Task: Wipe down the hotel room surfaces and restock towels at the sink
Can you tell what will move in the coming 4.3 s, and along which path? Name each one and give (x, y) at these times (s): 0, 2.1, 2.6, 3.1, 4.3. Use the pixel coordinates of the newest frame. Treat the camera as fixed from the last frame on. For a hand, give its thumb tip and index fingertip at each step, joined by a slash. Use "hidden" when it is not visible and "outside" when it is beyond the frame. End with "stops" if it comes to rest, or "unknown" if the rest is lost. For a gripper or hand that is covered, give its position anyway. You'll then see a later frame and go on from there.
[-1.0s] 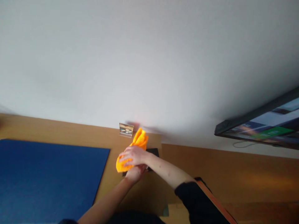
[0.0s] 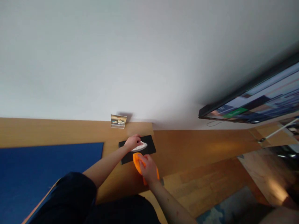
orange cleaning cloth: (142, 166) hidden hidden (166, 158) (146, 162)
black tissue box: (138, 148) hidden hidden (137, 142) (142, 130)

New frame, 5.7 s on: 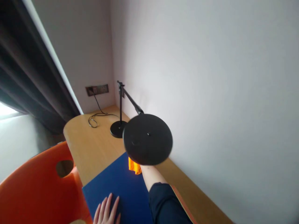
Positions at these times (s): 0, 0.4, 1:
orange cleaning cloth: hidden (152, 181) (112, 166)
left hand: (116, 211)/(118, 198) (116, 216)/(120, 198) outside/(115, 216)

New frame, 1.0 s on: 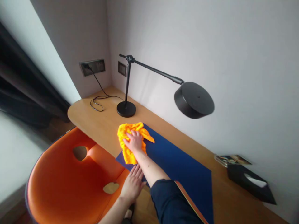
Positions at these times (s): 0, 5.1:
left hand: (144, 182)/(145, 171) (67, 142)/(77, 137)
right hand: (125, 139)/(126, 133) (135, 123)/(137, 123)

